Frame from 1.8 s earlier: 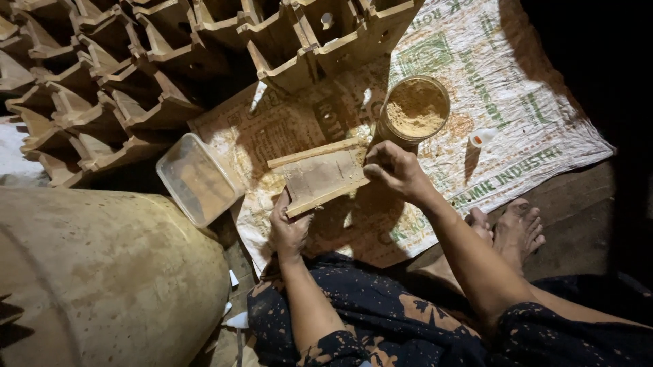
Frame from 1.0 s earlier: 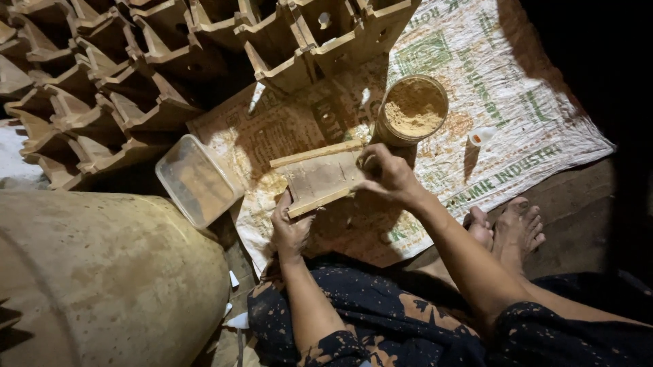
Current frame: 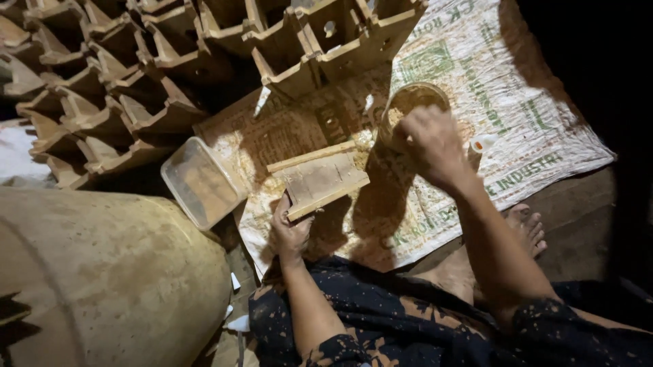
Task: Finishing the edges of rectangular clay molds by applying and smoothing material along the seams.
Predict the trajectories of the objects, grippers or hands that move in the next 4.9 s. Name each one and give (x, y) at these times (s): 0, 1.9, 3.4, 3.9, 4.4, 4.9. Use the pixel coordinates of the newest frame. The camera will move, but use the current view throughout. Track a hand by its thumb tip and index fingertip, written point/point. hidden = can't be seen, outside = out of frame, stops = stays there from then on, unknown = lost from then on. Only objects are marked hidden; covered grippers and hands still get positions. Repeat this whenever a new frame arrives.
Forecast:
rectangular brown mold with raised edges: (319, 179) (315, 176) (320, 178) (309, 175) (294, 173) (297, 171)
small white glue bottle: (480, 146) (480, 146) (480, 146) (480, 146) (494, 145) (454, 145)
left hand: (313, 214)/(289, 193) (310, 212)/(285, 190) (314, 214)/(291, 192) (309, 210)/(286, 192) (299, 209)/(268, 206) (305, 204)/(271, 202)
right hand: (399, 136)/(404, 139) (393, 151)/(392, 146) (347, 178)/(354, 152) (443, 143)/(455, 141) (478, 156)/(506, 137) (493, 127)/(502, 115)

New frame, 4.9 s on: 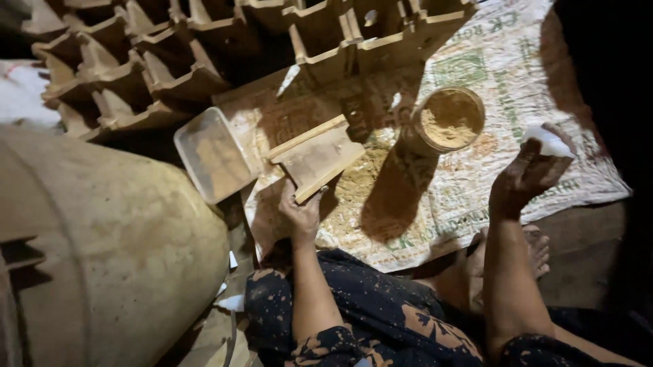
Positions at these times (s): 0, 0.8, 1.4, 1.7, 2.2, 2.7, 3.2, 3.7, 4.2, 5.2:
small white glue bottle: (547, 142) (338, 202) (326, 213) (322, 214) (321, 214) (322, 215) (323, 215) (329, 213) (338, 210) (348, 207)
left hand: (320, 192)/(287, 184) (330, 192)/(297, 179) (328, 194)/(307, 179) (319, 199)/(301, 178) (318, 198)/(302, 177) (328, 193)/(304, 177) (322, 197)/(307, 176) (319, 200)/(303, 175) (323, 200)/(302, 179) (326, 193)/(301, 182)
right hand: (534, 140)/(545, 129) (350, 201)/(350, 190) (344, 205)/(341, 201) (341, 207)/(337, 203) (340, 208)/(336, 205) (338, 208)/(334, 205) (339, 206)/(335, 205) (343, 205)/(338, 203) (345, 203)/(341, 201) (348, 201)/(347, 200)

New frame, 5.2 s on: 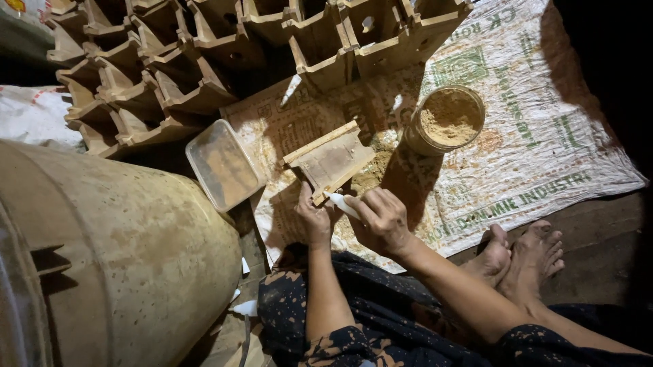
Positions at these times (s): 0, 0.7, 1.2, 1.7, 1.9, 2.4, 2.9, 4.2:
small white glue bottle: (346, 205) (355, 197) (354, 198) (359, 195) (362, 194) (370, 190) (374, 187) (387, 178)
right hand: (352, 203)/(350, 202) (361, 195)/(359, 194) (362, 196)/(359, 195) (363, 193)/(363, 193) (363, 193)/(364, 190) (367, 192)/(372, 187) (371, 188)/(377, 184) (389, 181)/(392, 175)

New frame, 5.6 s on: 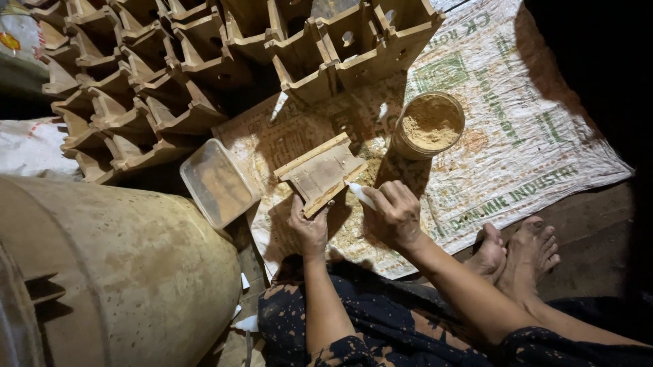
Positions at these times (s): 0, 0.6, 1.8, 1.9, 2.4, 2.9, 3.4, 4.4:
small white glue bottle: (363, 196) (362, 197) (345, 211) (349, 209) (387, 180) (384, 182) (378, 185) (460, 160)
right hand: (364, 197)/(364, 191) (364, 198)/(364, 193) (350, 210)/(350, 208) (353, 208)/(352, 205) (390, 185)/(389, 176) (387, 189)/(388, 178) (380, 190)/(383, 182) (448, 162)/(466, 153)

